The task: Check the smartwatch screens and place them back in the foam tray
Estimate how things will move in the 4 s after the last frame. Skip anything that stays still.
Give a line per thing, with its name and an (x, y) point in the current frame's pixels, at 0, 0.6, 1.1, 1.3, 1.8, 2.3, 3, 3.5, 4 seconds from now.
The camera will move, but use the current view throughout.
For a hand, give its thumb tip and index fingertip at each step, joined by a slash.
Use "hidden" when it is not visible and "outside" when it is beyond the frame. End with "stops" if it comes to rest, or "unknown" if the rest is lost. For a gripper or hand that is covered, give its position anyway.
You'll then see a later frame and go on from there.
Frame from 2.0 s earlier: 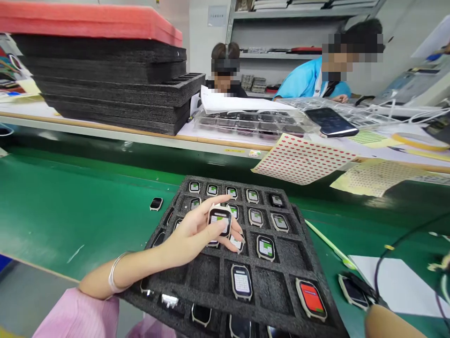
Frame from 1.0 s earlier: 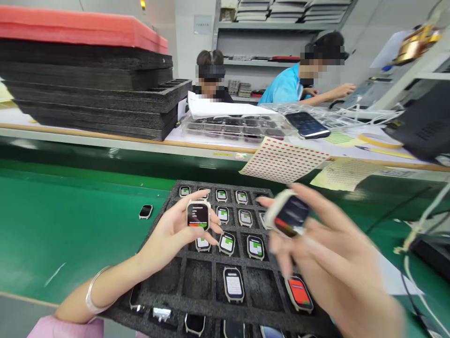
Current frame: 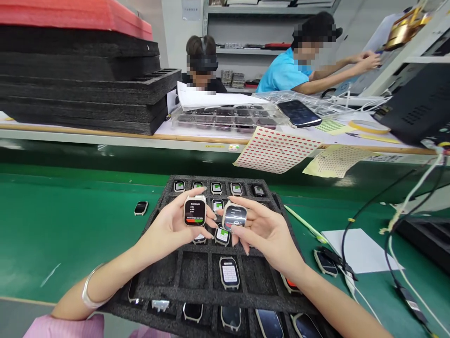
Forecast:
silver smartwatch: (195, 211) (195, 211) (193, 210) (184, 214) (152, 260) (157, 263) (163, 267) stops
silver smartwatch: (235, 217) (237, 222) (229, 224) (219, 228) (173, 266) (193, 270) stops
silver smartwatch with keypad screen: (229, 273) (229, 273) (229, 273) (229, 273) (229, 273) (229, 273) (233, 278) (210, 216) (202, 213)
silver smartwatch with colour test screen: (290, 283) (290, 283) (290, 283) (290, 283) (290, 283) (285, 275) (297, 271) (246, 211) (240, 214)
left hand: (210, 227)/(208, 188) (208, 212)/(211, 190) (209, 225)/(208, 186) (202, 224)/(202, 190) (163, 272)/(173, 239) (191, 276)/(198, 263) (229, 289)/(231, 270) (211, 232)/(215, 207) (199, 234)/(215, 200)
right hand: (233, 226)/(229, 196) (239, 216)/(230, 202) (227, 236)/(223, 202) (220, 244)/(216, 203) (189, 275)/(177, 251) (286, 273)/(273, 263) (303, 294)/(276, 244) (238, 228)/(237, 194) (242, 219)/(235, 199)

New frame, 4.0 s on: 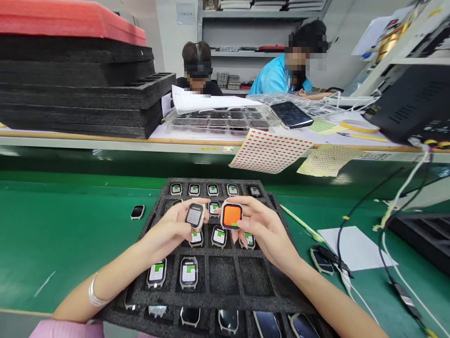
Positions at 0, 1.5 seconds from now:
left hand: (194, 237)/(209, 202) (200, 228)/(208, 203)
right hand: (235, 220)/(228, 201) (232, 232)/(226, 205)

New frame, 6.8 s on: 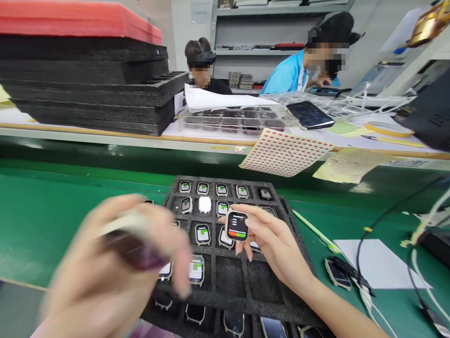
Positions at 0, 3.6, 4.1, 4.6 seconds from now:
silver smartwatch with keypad screen: hidden (206, 225) (208, 227) (255, 269)
silver smartwatch with colour test screen: (238, 225) (226, 276) (226, 276) hidden

